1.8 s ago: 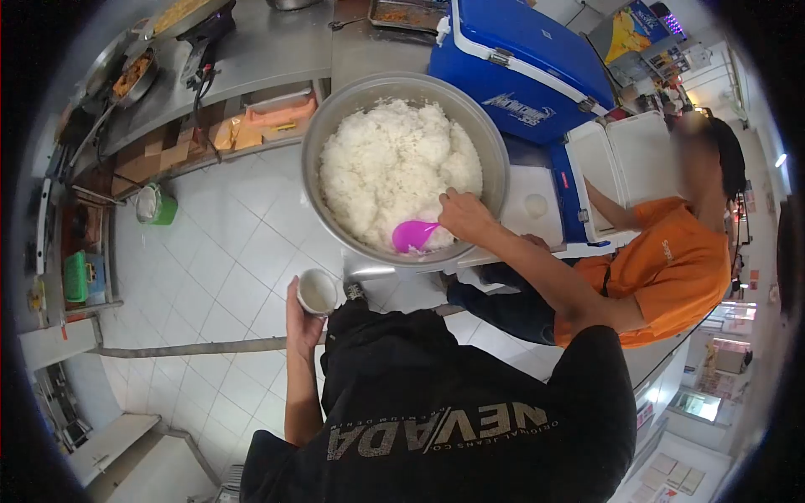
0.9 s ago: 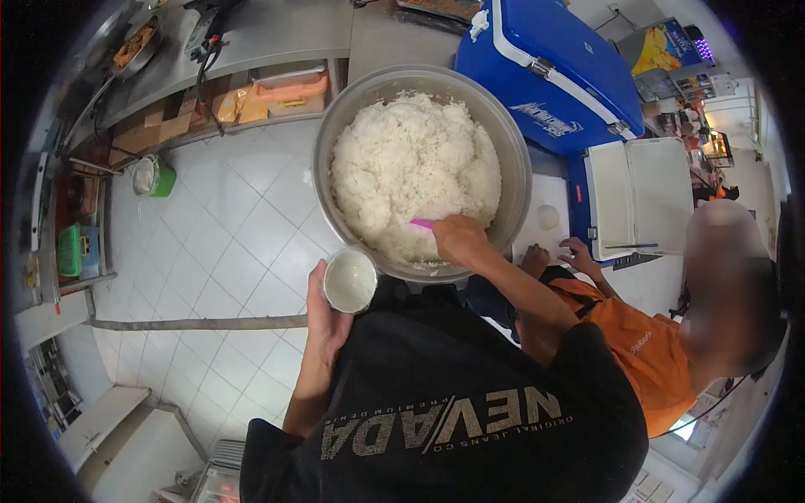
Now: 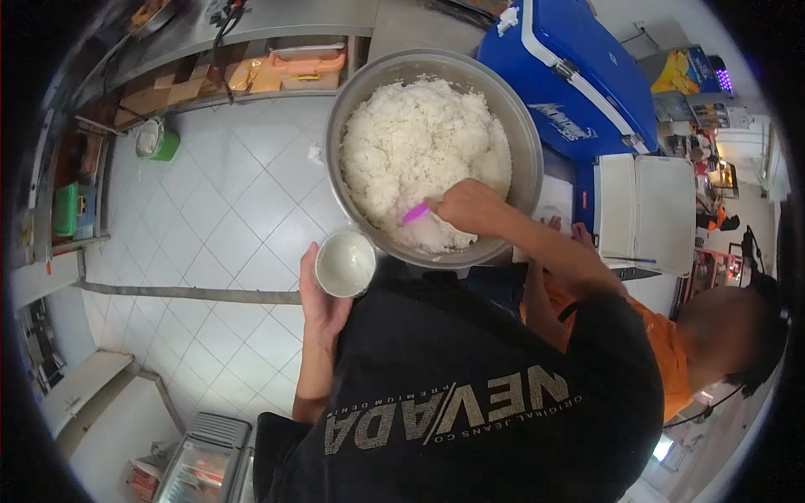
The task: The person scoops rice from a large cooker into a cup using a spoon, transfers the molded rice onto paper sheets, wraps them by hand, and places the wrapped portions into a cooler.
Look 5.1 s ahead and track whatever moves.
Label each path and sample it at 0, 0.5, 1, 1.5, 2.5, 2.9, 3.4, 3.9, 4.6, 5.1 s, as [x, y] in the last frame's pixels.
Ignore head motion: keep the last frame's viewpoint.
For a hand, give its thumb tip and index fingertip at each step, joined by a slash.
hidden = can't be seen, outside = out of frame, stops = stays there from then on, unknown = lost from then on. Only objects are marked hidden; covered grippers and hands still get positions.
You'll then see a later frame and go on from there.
small white cup: [345, 264] [342, 265] [431, 174] [395, 165] [418, 180] [418, 186] [431, 172] [458, 179] [564, 217] [418, 196]
purple plastic rice spoon: [416, 213] [445, 225] [450, 158] [438, 203] [450, 161] [429, 185] [451, 174] [530, 212] [495, 344] [489, 241]
left hand: [307, 246]/[342, 237] [303, 245]/[338, 234] [402, 162]/[425, 159] [374, 143]/[399, 136] [394, 163]/[413, 159] [408, 158]/[424, 162] [411, 146]/[434, 145] [446, 154]/[471, 158] [567, 230]/[569, 212] [402, 170]/[415, 157]
right hand: [446, 212]/[444, 208] [460, 222]/[461, 222] [469, 177]/[461, 162] [471, 215]/[464, 203] [476, 188]/[468, 169] [455, 217]/[453, 188] [468, 199]/[458, 201] [541, 244]/[526, 249] [510, 360]/[498, 361] [511, 268]/[510, 254]

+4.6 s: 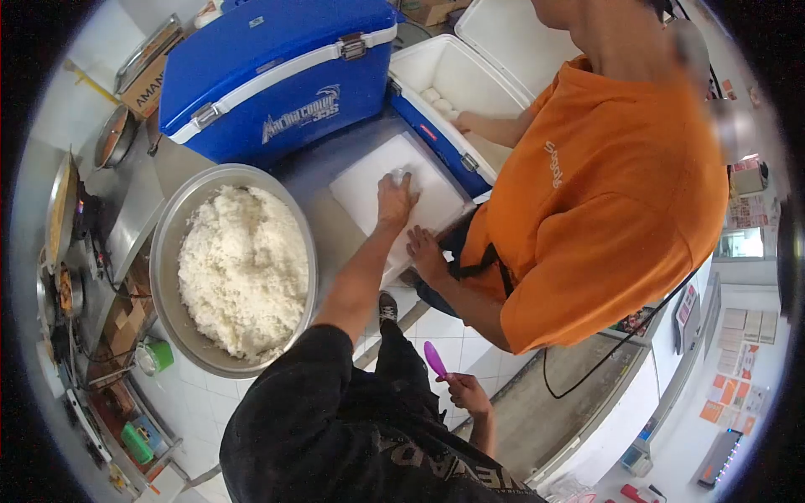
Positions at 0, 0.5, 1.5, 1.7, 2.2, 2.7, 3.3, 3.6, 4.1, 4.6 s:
small white cup: [402, 182] [176, 370] [209, 404] [199, 404] [206, 306] [195, 313] [193, 328] [193, 339] [195, 348] [194, 349]
purple plastic rice spoon: [435, 361] [268, 332] [259, 326] [265, 316] [195, 302] [202, 283] [229, 294] [185, 345] [201, 322] [237, 328]
left hand: [418, 189]/[404, 171] [152, 373]/[162, 346] [192, 406]/[201, 389] [183, 408]/[192, 390] [188, 305]/[198, 290] [177, 310]/[187, 294] [173, 326]/[184, 309] [173, 332]/[183, 315] [173, 339]/[184, 327] [176, 342]/[187, 329]
right hand: [449, 375]/[440, 383] [291, 347]/[289, 330] [265, 325]/[268, 325] [268, 313]/[273, 315] [216, 325]/[211, 299] [217, 304]/[223, 297] [237, 301]/[255, 302] [198, 344]/[211, 342] [216, 322]/[221, 339] [252, 347]/[265, 351]

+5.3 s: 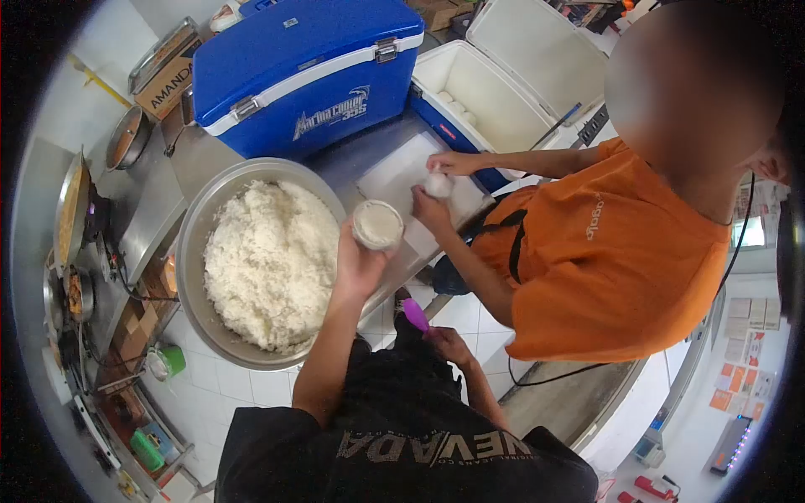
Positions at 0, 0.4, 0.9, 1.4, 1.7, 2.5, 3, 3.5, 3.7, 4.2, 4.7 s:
small white cup: [377, 225] [413, 176] [241, 229] [228, 399] [226, 402] [203, 399] [212, 406] [230, 363] [243, 310] [235, 305] [243, 310]
purple plastic rice spoon: [416, 316] [432, 308] [395, 292] [249, 295] [270, 325] [264, 285] [285, 333] [266, 294] [245, 285] [248, 265] [259, 301]
left hand: [357, 216]/[377, 206] [424, 177]/[411, 166] [223, 240]/[216, 218] [212, 403]/[216, 386] [210, 404]/[216, 387] [191, 410]/[192, 390] [198, 415]/[199, 395] [209, 370]/[221, 354] [227, 317]/[235, 303] [216, 302]/[229, 286] [221, 303]/[235, 289]
right hand: [431, 330]/[425, 337] [444, 321]/[439, 332] [417, 311]/[413, 309] [263, 299]/[255, 291] [283, 322]/[277, 314] [275, 287]/[274, 290] [289, 315]/[289, 315] [272, 292]/[276, 296] [260, 300]/[258, 292] [267, 284]/[266, 273] [273, 308]/[284, 306]

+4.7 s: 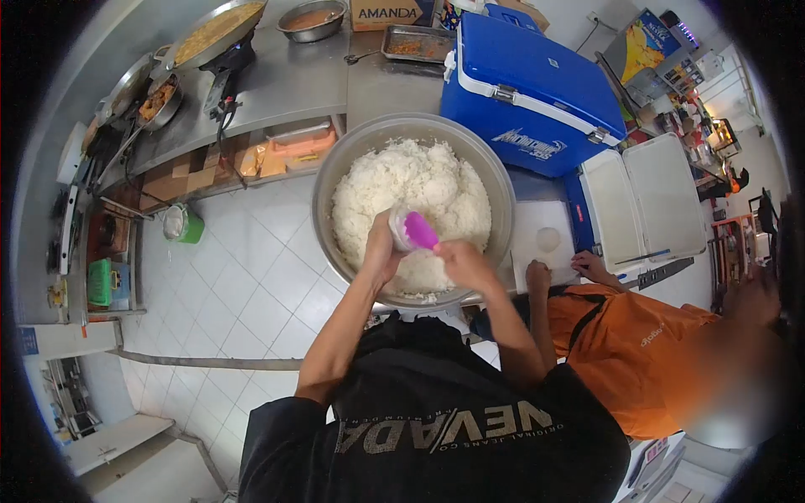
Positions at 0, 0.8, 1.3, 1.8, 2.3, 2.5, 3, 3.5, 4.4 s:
small white cup: [405, 229] [353, 290] [373, 251] [349, 274] [335, 282] [338, 279] [343, 291] [456, 294] [553, 232]
purple plastic rice spoon: [421, 233] [415, 264] [452, 246] [431, 265] [423, 269] [426, 273] [427, 281] [486, 329] [515, 357]
left hand: [391, 208]/[411, 208] [326, 276]/[352, 261] [348, 233]/[372, 224] [323, 261]/[352, 250] [308, 270]/[333, 260] [314, 267]/[336, 259] [315, 277]/[340, 266] [435, 272]/[468, 275] [556, 241]/[555, 225]
right hand: [436, 246]/[437, 252] [439, 270]/[445, 273] [470, 259]/[466, 272] [451, 278]/[458, 276] [441, 282]/[448, 278] [444, 286]/[448, 281] [443, 294]/[451, 291] [493, 351]/[485, 354] [517, 373]/[510, 375]

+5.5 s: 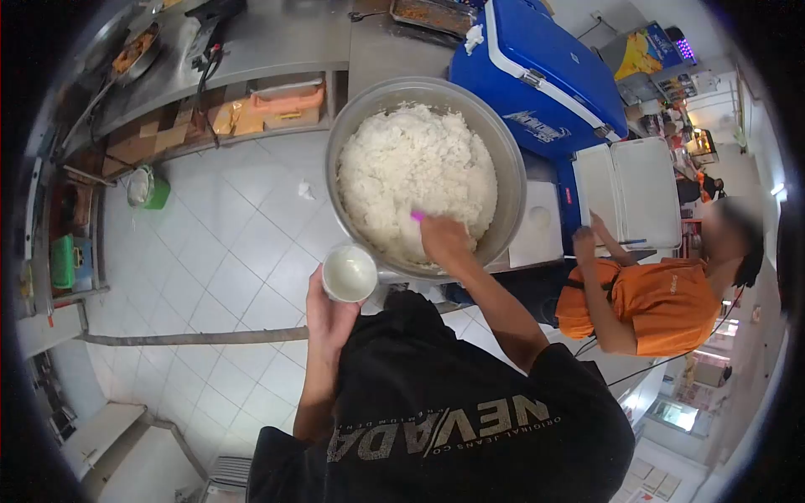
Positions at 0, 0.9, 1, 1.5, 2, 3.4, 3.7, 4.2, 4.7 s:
small white cup: [350, 274] [396, 221] [417, 207] [425, 200] [433, 205] [421, 201] [424, 200] [370, 231] [486, 285]
purple plastic rice spoon: [419, 216] [452, 191] [443, 182] [479, 193] [484, 195] [450, 198] [451, 197] [462, 211] [507, 290]
left hand: [319, 267]/[344, 254] [378, 205]/[388, 200] [395, 191]/[407, 187] [407, 182]/[428, 180] [413, 184]/[434, 180] [400, 183]/[421, 177] [401, 181]/[423, 174] [338, 217]/[370, 203] [469, 249]/[497, 257]
right hand: [434, 228]/[431, 224] [458, 199]/[452, 198] [454, 196]/[451, 182] [493, 218]/[491, 209] [493, 211]/[478, 221] [466, 215]/[450, 226] [468, 217]/[453, 230] [477, 233]/[474, 237] [510, 310]/[498, 311]

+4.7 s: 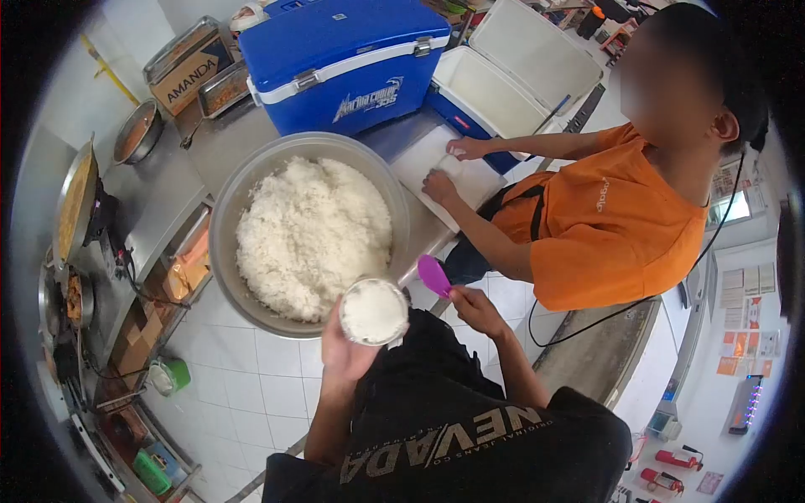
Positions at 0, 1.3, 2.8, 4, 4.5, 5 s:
small white cup: [374, 313] [362, 233] [273, 364] [256, 289] [277, 297] [297, 268]
purple plastic rice spoon: [435, 277] [459, 262] [345, 271] [323, 293] [322, 257] [299, 257]
left hand: [333, 299]/[367, 281] [349, 230]/[338, 219] [251, 376]/[262, 352] [232, 293]/[242, 272] [252, 300]/[262, 281] [269, 267]/[283, 251]
right hand: [449, 294]/[444, 300] [482, 273]/[474, 271] [353, 269]/[355, 276] [342, 286]/[344, 281] [336, 245]/[330, 250] [334, 260]/[323, 244]

